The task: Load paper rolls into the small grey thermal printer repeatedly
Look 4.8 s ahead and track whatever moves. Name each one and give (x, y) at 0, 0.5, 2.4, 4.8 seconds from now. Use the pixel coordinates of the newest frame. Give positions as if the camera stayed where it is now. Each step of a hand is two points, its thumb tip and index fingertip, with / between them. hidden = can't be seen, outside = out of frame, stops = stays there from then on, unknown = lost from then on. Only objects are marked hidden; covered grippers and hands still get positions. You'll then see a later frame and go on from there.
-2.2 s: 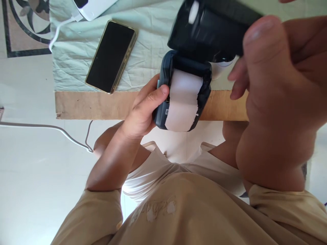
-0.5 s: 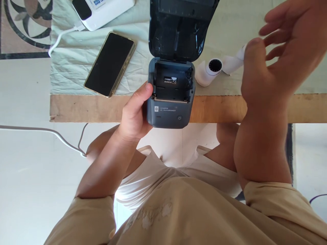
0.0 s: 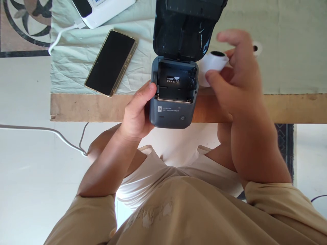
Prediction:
white paper roll with wide black core: (212, 67) (221, 69) (180, 97) (178, 118)
left hand: (146, 66)/(172, 85) (150, 70)/(173, 87) (173, 122)/(161, 57) (149, 69)/(174, 81)
right hand: (207, 81)/(211, 44) (210, 93)/(204, 52) unknown

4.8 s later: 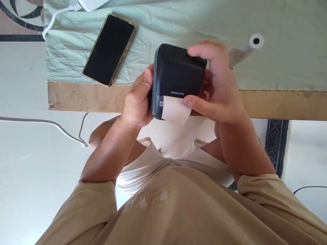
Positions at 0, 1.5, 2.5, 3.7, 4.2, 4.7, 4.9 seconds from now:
small grey thermal printer: (178, 82) (174, 82) (171, 80) (173, 74) (180, 77) stops
white paper roll with small core: (248, 49) hidden (249, 59) (252, 54) (267, 36) (295, 4) outside
white paper roll with wide black core: (176, 110) (239, 49) (213, 68) stops
left hand: (149, 59)/(174, 73) (154, 67)/(167, 76) (144, 62)/(168, 69) (133, 50)/(176, 53) (154, 47)/(181, 60) (161, 61)/(177, 66) (158, 65)/(175, 69)
right hand: (182, 102)/(184, 53) (243, 44)/(234, 38) (253, 75)/(241, 46) (252, 70)/(246, 49) unknown

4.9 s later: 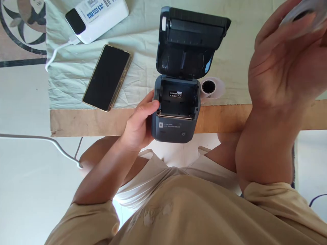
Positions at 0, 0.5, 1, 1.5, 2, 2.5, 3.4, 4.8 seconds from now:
small grey thermal printer: (176, 106) (176, 108) (179, 108) (177, 109) (176, 107) (178, 104) (177, 115) (181, 119)
white paper roll with small core: (302, 15) (259, 56) (194, 94) (177, 108) (177, 108) (179, 112) (175, 141) (181, 135)
left hand: (154, 95)/(171, 96) (153, 99)/(171, 97) (158, 98)/(172, 94) (157, 99)/(169, 99) (171, 119)/(166, 89) (169, 126)/(167, 94) (155, 102)/(175, 91) (160, 97)/(172, 115)
right hand: outside (246, 65)/(274, 28) (193, 107)/(197, 95) (186, 110)/(190, 120) (204, 110)/(194, 98) (192, 112)/(191, 108) (180, 128)/(175, 96) (234, 181)/(229, 181)

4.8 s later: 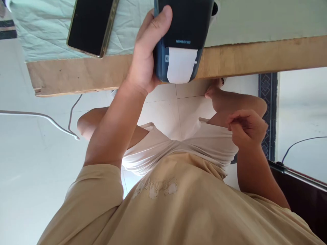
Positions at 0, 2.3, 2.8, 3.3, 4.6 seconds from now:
small grey thermal printer: (182, 35) (175, 42) (174, 36) (174, 29) (178, 31)
white paper roll with small core: (181, 64) (174, 72) (173, 68) (172, 64) (178, 32)
left hand: (157, 6)/(173, 16) (127, 17)/outside unknown

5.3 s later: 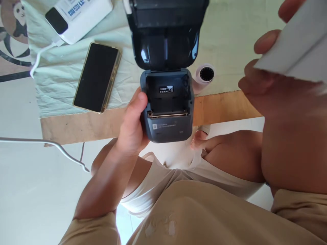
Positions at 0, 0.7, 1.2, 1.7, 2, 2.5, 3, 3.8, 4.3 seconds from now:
white paper roll with small core: (206, 83) (248, 56) stops
white paper roll with wide black core: (203, 78) (203, 78) (209, 73) (207, 88) (214, 89) (224, 71) (182, 99) (171, 108) (176, 108)
left hand: (134, 82)/(162, 87) (127, 76)/(166, 85) (125, 81)/(162, 87) (129, 77)/(163, 89) (133, 78)/(165, 88) (127, 84)/(160, 92) (140, 95)/(161, 93) (147, 96)/(164, 90) (173, 124)/(153, 75)

